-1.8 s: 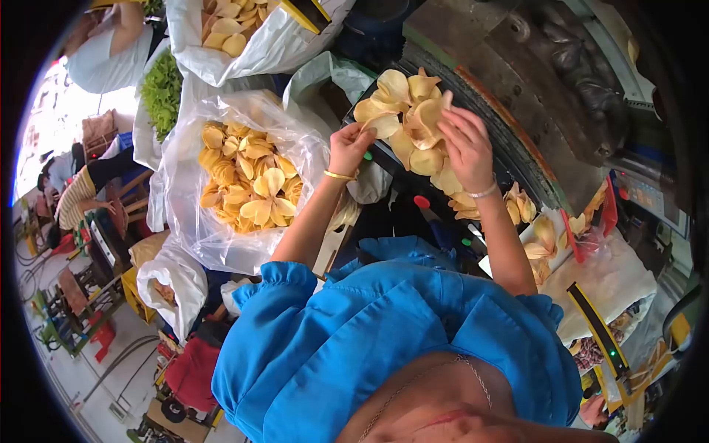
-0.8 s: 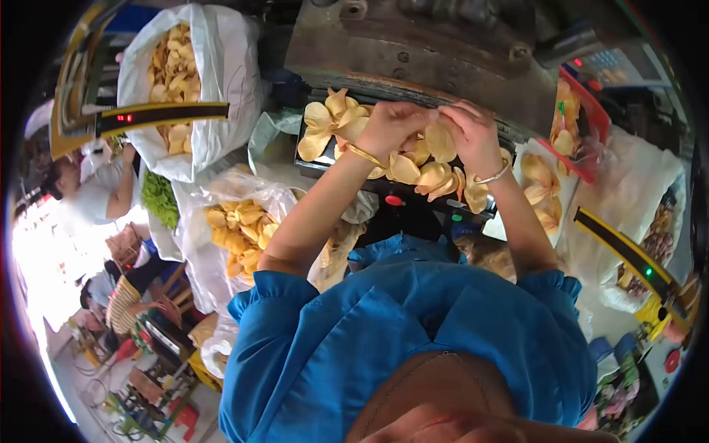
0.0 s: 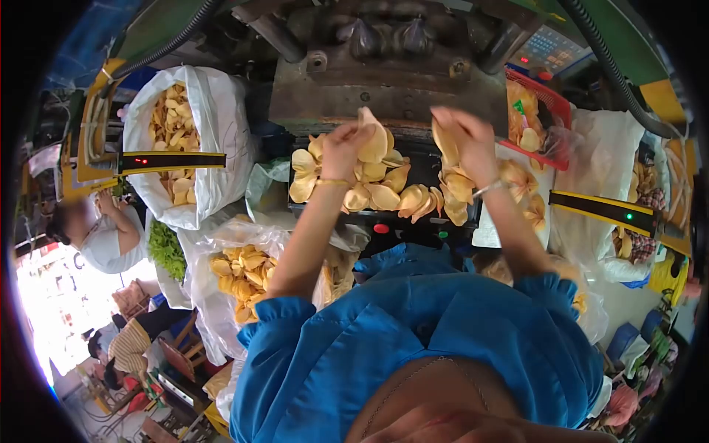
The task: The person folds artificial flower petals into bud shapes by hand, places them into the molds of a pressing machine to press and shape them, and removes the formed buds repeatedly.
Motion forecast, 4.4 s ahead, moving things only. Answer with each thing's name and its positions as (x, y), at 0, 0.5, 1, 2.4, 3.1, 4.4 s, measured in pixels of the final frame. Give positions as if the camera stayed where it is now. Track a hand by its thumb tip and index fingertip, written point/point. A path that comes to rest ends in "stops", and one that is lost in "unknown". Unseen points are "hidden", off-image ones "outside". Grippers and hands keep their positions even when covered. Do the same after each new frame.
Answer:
yellow fabric petal stack: (372, 140) (340, 80) (342, 41) (352, 44) (344, 57) (355, 116)
yellow fabric petal: (445, 142) (357, 13) hidden hidden hidden (368, 13)
left hand: (364, 125)/(367, 124) (340, 58)/(351, 48) (350, 16)/(357, 18) (352, 19)/(356, 12) (344, 30)/(344, 22) (350, 90)/(357, 93)
right hand: (452, 106)/(446, 94) (370, 18)/(367, 16) (374, 3)/outside (370, 15)/(364, 10) (370, 20)/(365, 18) (385, 88)/(383, 81)

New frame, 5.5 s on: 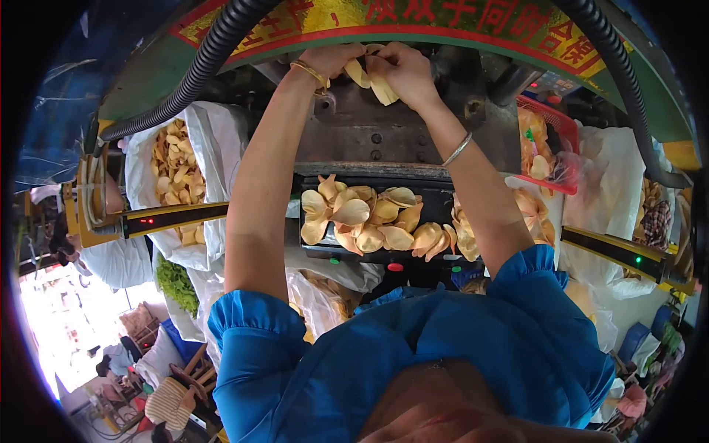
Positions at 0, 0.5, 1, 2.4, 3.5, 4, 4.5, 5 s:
yellow fabric petal stack: (357, 73) (340, 119) (372, 158) (343, 189) (337, 75) (334, 93) (395, 183) (426, 197)
pinkish fabric petal: hidden hidden hidden (370, 146) (354, 65) stops
pale cream fabric petal: hidden hidden hidden hidden hidden hidden (424, 166) (500, 126)
left hand: (364, 49)/(361, 53) (325, 87)/(320, 79) (352, 131)/(356, 123) (353, 152)/(354, 149) (350, 63)/(344, 61) (329, 73)/(324, 69) (394, 149)/(404, 151) (392, 157)/(434, 159)
right hand: (372, 65)/(377, 65) (388, 90)/(393, 82) (379, 144)/(374, 140) (385, 138)/(384, 139) (365, 50)/(367, 60) (366, 52)/(375, 65) (432, 178)/(435, 162) (494, 161)/(505, 149)

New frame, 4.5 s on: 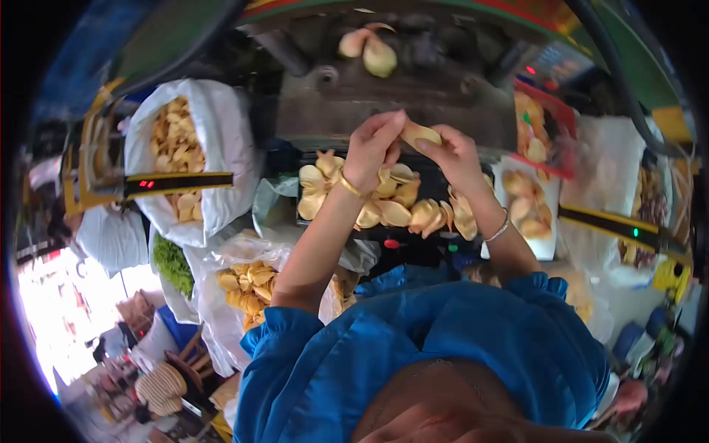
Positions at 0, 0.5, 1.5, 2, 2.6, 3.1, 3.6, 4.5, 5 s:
yellow fabric petal stack: (392, 150) (416, 168) (443, 148) (442, 146) (418, 51) (422, 53) stops
pale cream fabric petal: (421, 136) (495, 104) stops
left hand: (392, 116)/(401, 121) (390, 127)/(431, 131) (449, 157)/(447, 148) (446, 135)/(446, 133) (420, 35)/(416, 40) (413, 39)/(402, 41) (414, 57)/(403, 49) (448, 220)/(449, 214) (297, 397)/(237, 362)
right hand: (428, 147)/(432, 133) (490, 134)/(500, 123) (458, 150)/(454, 140) (461, 125)/(456, 122) (431, 26)/(424, 34) (433, 25)/(428, 38) (429, 33)/(428, 23) (562, 424)/(575, 370) (612, 379)/(644, 347)

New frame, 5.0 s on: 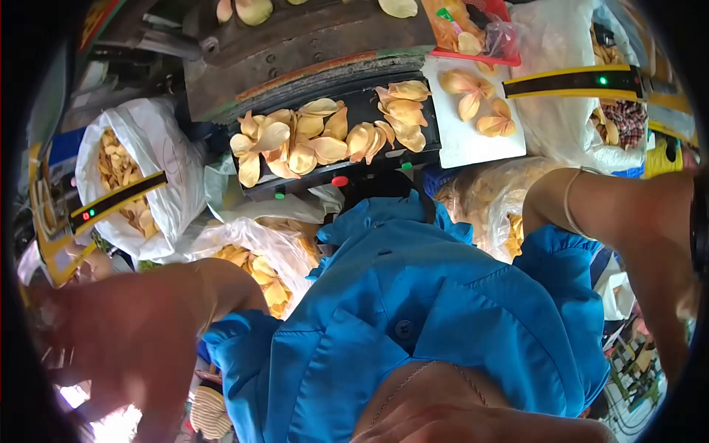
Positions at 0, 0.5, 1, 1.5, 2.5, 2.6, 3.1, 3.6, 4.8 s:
yellow fabric petal stack: hidden hidden hidden hidden (343, 91) (342, 88) (335, 76) (281, 72) (294, 42)
yellow fabric petal: hidden hidden hidden hidden hidden hidden (345, 63) outside outside

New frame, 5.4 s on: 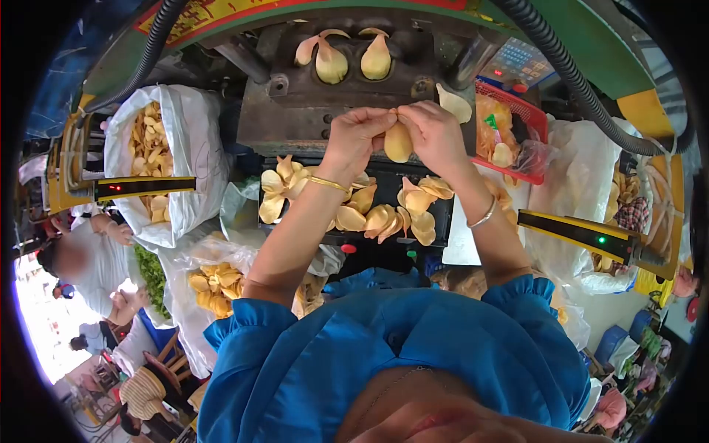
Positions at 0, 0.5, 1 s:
yellow fabric petal stack: (398, 141) (404, 146) (375, 142)
left hand: (390, 122)/(395, 120) (396, 126)/(401, 125) (363, 114)/(367, 111)
right hand: (399, 120)/(404, 115) (408, 129)/(409, 124) (440, 94)/(431, 85)

